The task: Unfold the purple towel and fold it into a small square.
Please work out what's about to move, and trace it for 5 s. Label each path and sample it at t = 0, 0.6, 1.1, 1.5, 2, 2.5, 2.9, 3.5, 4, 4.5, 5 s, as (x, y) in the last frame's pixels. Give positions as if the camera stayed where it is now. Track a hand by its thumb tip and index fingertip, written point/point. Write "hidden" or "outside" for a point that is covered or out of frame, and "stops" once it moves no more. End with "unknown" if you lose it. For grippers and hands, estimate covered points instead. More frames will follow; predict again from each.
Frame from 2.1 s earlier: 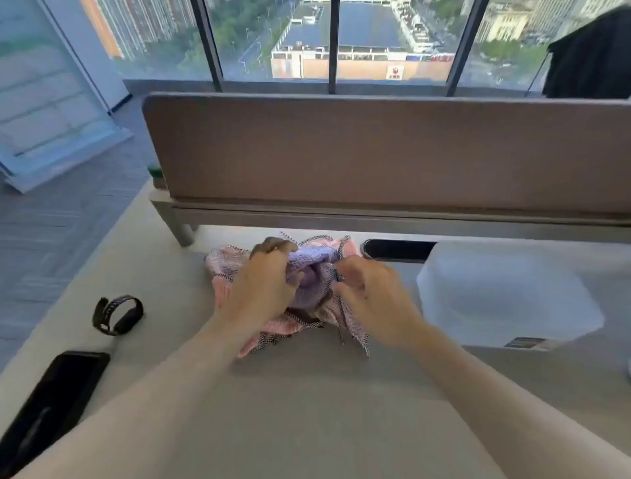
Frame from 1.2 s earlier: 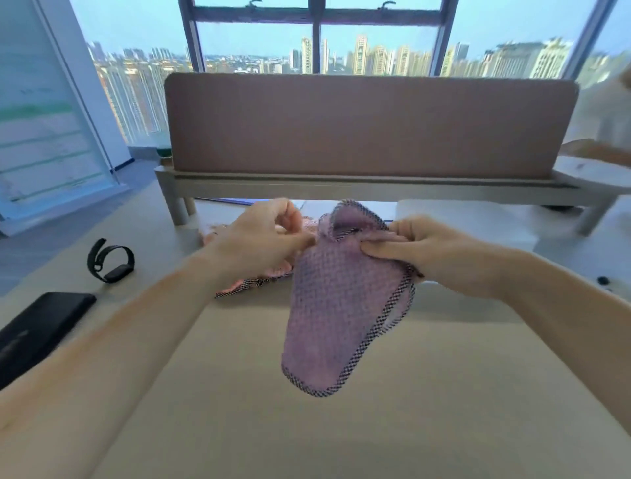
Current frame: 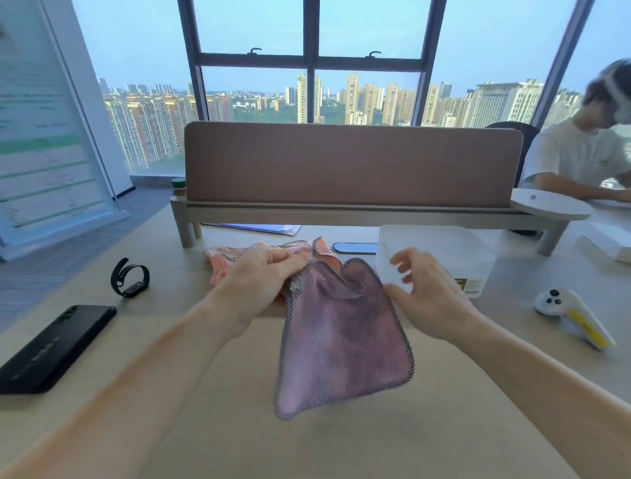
purple towel: (341, 338) (352, 322) (355, 354) (272, 350) (297, 329) (339, 344) (340, 363) (338, 383) (336, 382) (336, 370) (337, 339)
left hand: (311, 260)/(318, 278) (345, 312)/(362, 299) (293, 305)/(286, 308) (306, 247)/(304, 256) (357, 265)/(344, 272) (258, 305)/(265, 292) (273, 298)/(267, 305) (331, 365)/(306, 314) (275, 441)/(274, 433) (239, 419)/(269, 399) (277, 304)/(284, 308)
right hand: (381, 277)/(388, 273) (367, 250)/(355, 253) (438, 305)/(429, 293) (434, 259)/(436, 266) (309, 306)/(323, 295) (429, 305)/(419, 312) (400, 284)/(408, 299) (348, 362)/(360, 315) (409, 439)/(408, 430) (426, 409)/(411, 404) (395, 306)/(395, 312)

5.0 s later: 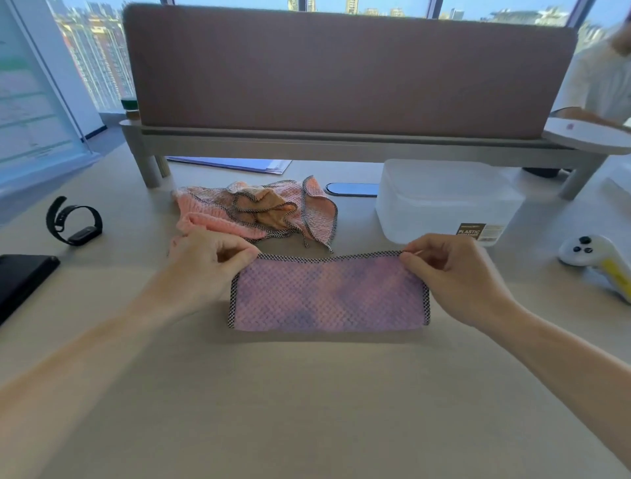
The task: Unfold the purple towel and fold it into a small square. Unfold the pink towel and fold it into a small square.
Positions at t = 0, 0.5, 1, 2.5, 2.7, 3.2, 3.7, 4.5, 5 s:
purple towel: (330, 294) (326, 287) (331, 283) (408, 288) (404, 292) (408, 289) (412, 267) (379, 331) (379, 331)
pink towel: (314, 210) (314, 210) (314, 210) (314, 210) (314, 210) (314, 210) (314, 210) (348, 183) (365, 249)
left hand: (256, 252)/(264, 258) (261, 258)/(262, 262) (318, 277)/(318, 245) (404, 262)/(396, 275) (396, 274)/(394, 280) (398, 264)/(381, 260) (393, 293)/(389, 255) (356, 163)/(351, 170) (317, 242)/(314, 249)
right hand: (403, 256)/(402, 262) (394, 260)/(397, 266) (348, 262)/(354, 237) (399, 280)/(402, 288) (408, 295)/(409, 298) (421, 294)/(436, 319) (397, 281)/(389, 247) (351, 199)/(361, 158) (404, 149)/(395, 158)

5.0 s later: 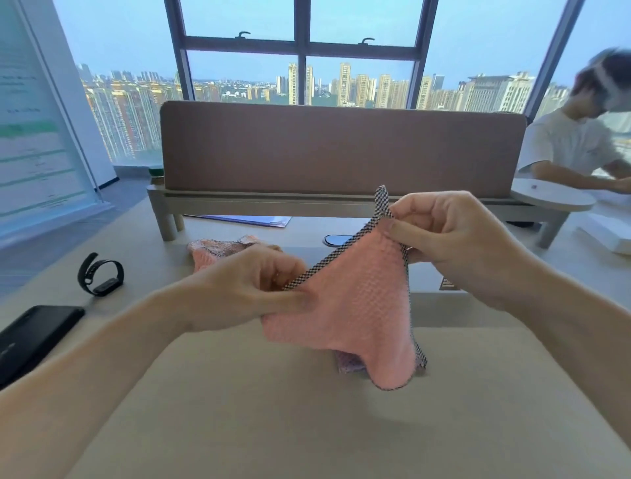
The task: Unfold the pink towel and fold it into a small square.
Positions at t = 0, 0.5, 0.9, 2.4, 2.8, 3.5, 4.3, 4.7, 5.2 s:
pink towel: (357, 301) (295, 313) (288, 349) (263, 439) (260, 442) (246, 416) (264, 372) (249, 373) (254, 372)
left hand: (317, 298)/(315, 303) (179, 246)/(192, 255) (112, 300)/(134, 313) (251, 409)/(238, 342) (260, 403)/(251, 336) (150, 464)/(146, 462) (207, 343)/(204, 336) (221, 343)/(212, 337) (205, 335)/(212, 330)
right hand: (382, 225)/(376, 231) (408, 217)/(404, 224) (447, 278)/(445, 292) (344, 372)/(357, 317) (303, 418)/(308, 342) (333, 439)/(335, 444) (319, 339)/(319, 325) (214, 396)/(234, 336) (252, 395)/(279, 330)

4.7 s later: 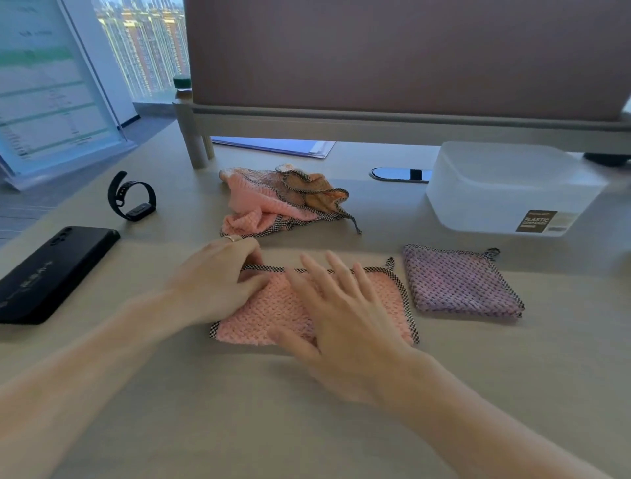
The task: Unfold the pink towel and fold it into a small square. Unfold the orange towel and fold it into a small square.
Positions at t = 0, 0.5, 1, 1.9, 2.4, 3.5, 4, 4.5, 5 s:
pink towel: (301, 306) (312, 306) (386, 316) (389, 317) (389, 315) (491, 264) (484, 271) (497, 279) (461, 282)
left hand: (270, 273)/(259, 266) (254, 262)/(261, 257) (359, 257)/(375, 266) (404, 264)/(375, 258) (366, 310)/(359, 261) (463, 228)/(421, 216) (447, 226)/(426, 207) (467, 276)/(452, 237) (313, 197)/(319, 166)
right hand: (271, 326)/(286, 264) (314, 328)/(337, 262) (379, 288)/(372, 274) (422, 327)/(436, 342) (379, 375)/(398, 290) (494, 237)/(506, 219) (488, 251)/(505, 225) (478, 245)/(470, 220) (443, 236)/(437, 202)

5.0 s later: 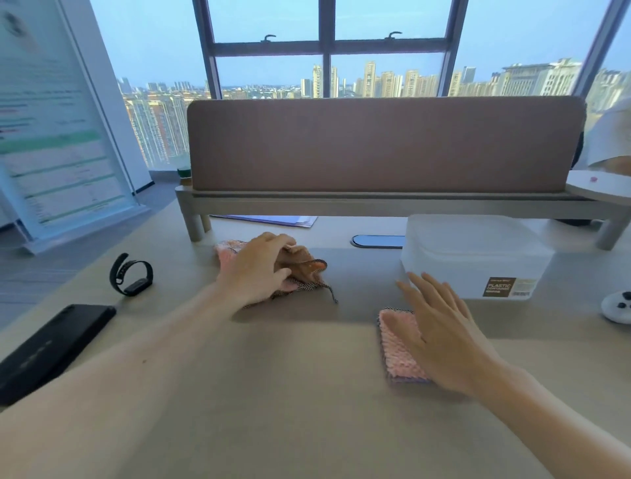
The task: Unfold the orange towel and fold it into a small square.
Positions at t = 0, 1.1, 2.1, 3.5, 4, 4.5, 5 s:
orange towel: (299, 265) (267, 309) (291, 422) (279, 415) (288, 364) (288, 365) (292, 366)
left hand: (290, 271)/(296, 243) (224, 226)/(227, 228) (214, 320)/(216, 316) outside/(188, 462) (227, 334)/(222, 333) (234, 331)/(233, 318) (269, 350)/(261, 309)
right hand: (394, 313)/(397, 276) (365, 222)/(359, 247) (347, 317)/(350, 306) (384, 467)/(337, 459) (338, 328)/(343, 326) (337, 327)/(342, 296) (293, 366)/(333, 315)

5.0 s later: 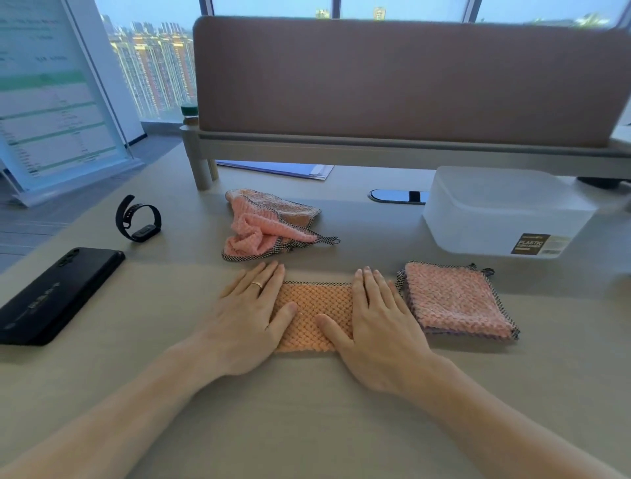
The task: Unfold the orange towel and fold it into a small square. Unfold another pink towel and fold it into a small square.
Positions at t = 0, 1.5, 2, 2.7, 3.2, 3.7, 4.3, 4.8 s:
orange towel: (315, 316) (364, 320) (368, 326) (371, 327) (508, 253) (476, 276) (473, 290) (466, 290)
left hand: (294, 298)/(283, 257) (387, 284)/(391, 298) (401, 282)/(392, 269) (379, 315)/(365, 300) (491, 236)/(479, 205) (460, 249)/(436, 237) (460, 264)/(437, 244) (440, 279)/(431, 249)
right hand: (321, 314)/(359, 265) (359, 394)/(373, 325) (385, 393)/(393, 326) (405, 425)/(401, 361) (519, 237)/(474, 242) (489, 279)/(502, 242) (489, 297)/(508, 256) (466, 286)/(455, 255)

